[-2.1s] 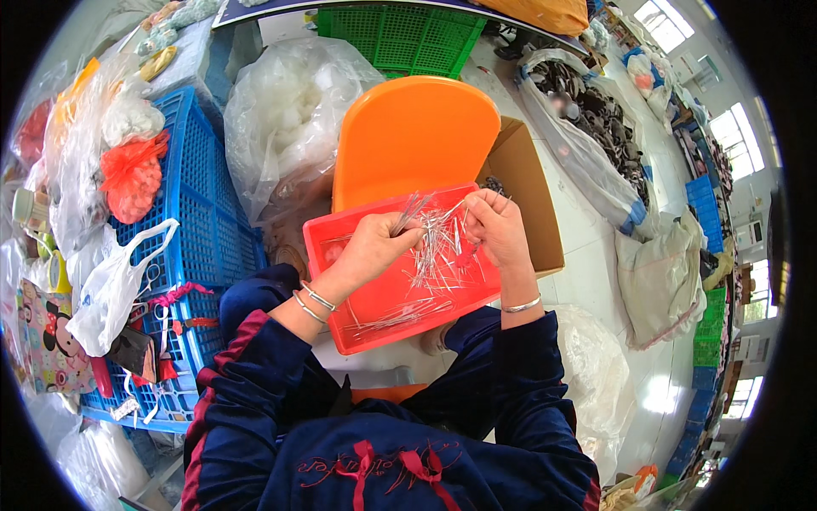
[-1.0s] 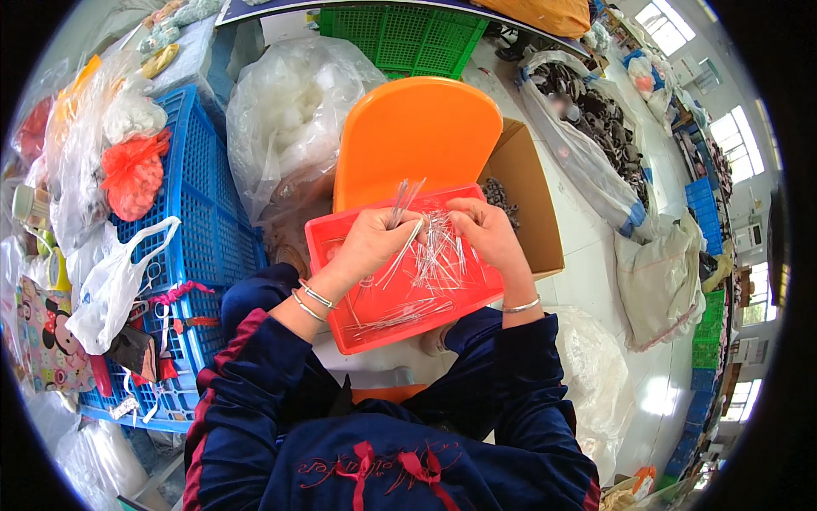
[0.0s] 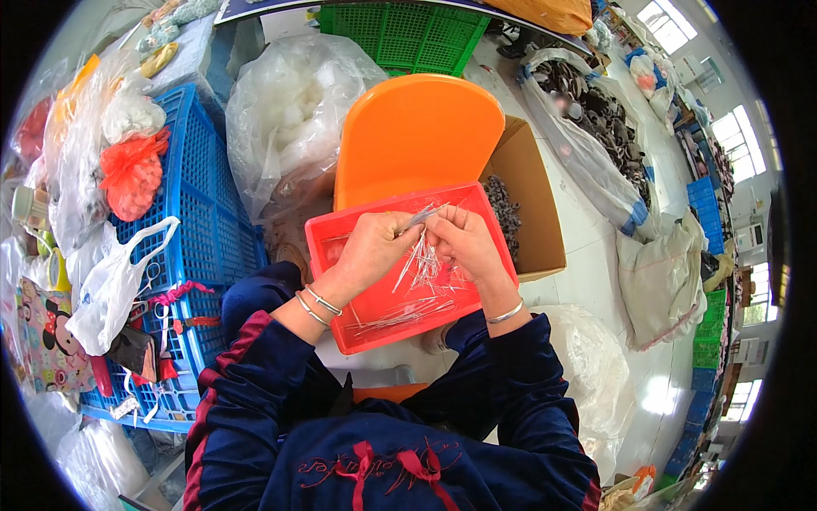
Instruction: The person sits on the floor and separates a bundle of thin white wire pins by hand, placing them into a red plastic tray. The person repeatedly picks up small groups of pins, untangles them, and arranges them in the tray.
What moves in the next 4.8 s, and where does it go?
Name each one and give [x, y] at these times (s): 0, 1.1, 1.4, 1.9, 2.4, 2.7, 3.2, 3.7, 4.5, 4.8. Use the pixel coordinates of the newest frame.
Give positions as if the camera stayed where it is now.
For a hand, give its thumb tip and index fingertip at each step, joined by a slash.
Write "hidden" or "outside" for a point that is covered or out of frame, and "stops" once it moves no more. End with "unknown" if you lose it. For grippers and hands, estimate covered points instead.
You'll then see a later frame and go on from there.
bundle of thin white wire pins: [416, 225] [412, 229] [414, 232] [412, 223] [415, 224] [415, 227] [416, 229] [416, 225] [414, 228] [391, 214]
left hand: [419, 230]/[413, 237] [430, 242]/[433, 247] [429, 242]/[428, 248] [424, 231]/[427, 231] [430, 234]/[429, 243] [430, 239]/[430, 251] [429, 242]/[426, 261] [431, 226]/[429, 252] [423, 229]/[427, 251] [408, 216]/[407, 234]
right hand: [430, 221]/[431, 228] [489, 195]/[476, 205] [514, 188]/[500, 195] [434, 227]/[437, 239] [455, 209]/[433, 218] [454, 207]/[436, 223] [451, 209]/[441, 224] [436, 224]/[432, 214] [523, 178]/[510, 184] [551, 179]/[539, 184]

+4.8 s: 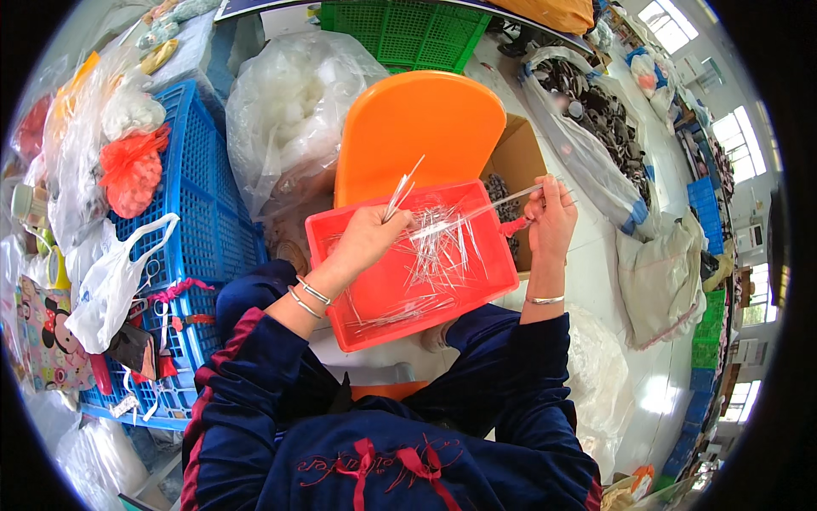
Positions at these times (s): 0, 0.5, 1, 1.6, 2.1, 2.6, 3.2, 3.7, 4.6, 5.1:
bundle of thin white wire pins: [392, 211] [412, 224] [427, 231] [426, 230] [420, 227] [420, 229] [397, 222] [416, 224] stops
left hand: [409, 213]/[408, 231] [439, 234]/[442, 240] [441, 246]/[439, 258] [438, 244]/[437, 254] [434, 238]/[433, 246] [436, 241]/[434, 250] [418, 211]/[422, 219] [418, 221]/[419, 220] [432, 232]/[429, 245] [434, 231]/[434, 246]
right hand: [552, 178]/[540, 182] [479, 189]/[470, 197] [463, 192]/[467, 169] [460, 197]/[452, 202] [460, 196]/[454, 205] [469, 192]/[462, 201] [412, 255]/[410, 244] [428, 220]/[430, 234] [460, 199]/[438, 214] [455, 202]/[443, 217]

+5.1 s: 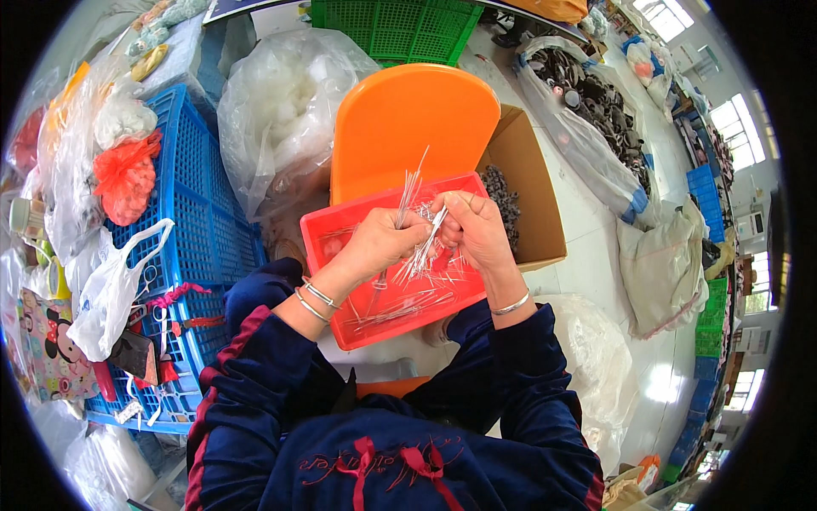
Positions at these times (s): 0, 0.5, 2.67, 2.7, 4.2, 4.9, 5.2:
right hand: [450, 196]/[438, 211] [449, 196]/[432, 206] [445, 196]/[458, 164] [445, 197]/[456, 165] [434, 208]/[425, 211] [507, 173]/[497, 176] [510, 173]/[502, 181]

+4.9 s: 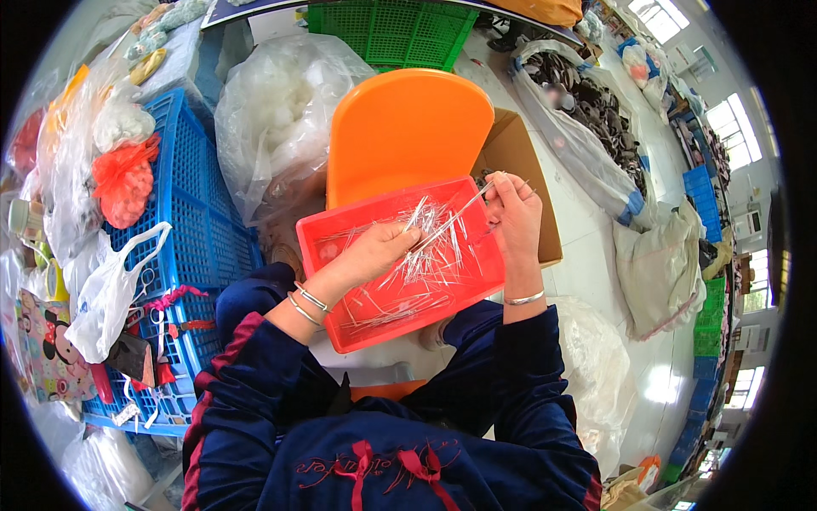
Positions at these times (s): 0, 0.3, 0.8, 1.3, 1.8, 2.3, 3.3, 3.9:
bundle of thin white wire pins: [414, 230] [407, 224] [407, 228] [401, 224] [391, 224] [407, 230] [418, 235] [420, 233]
left hand: [417, 230]/[426, 246] [420, 226]/[427, 239] [433, 237]/[435, 248] [425, 231]/[425, 244] [412, 220]/[415, 227] [414, 229]/[414, 238] [429, 249]/[437, 261] [423, 247]/[422, 268]
right hand: [501, 176]/[491, 180] [504, 176]/[496, 184] [491, 177]/[484, 182] [454, 215]/[457, 214] [405, 252]/[408, 247] [439, 202]/[442, 219] [455, 196]/[445, 208] [446, 195]/[443, 212]

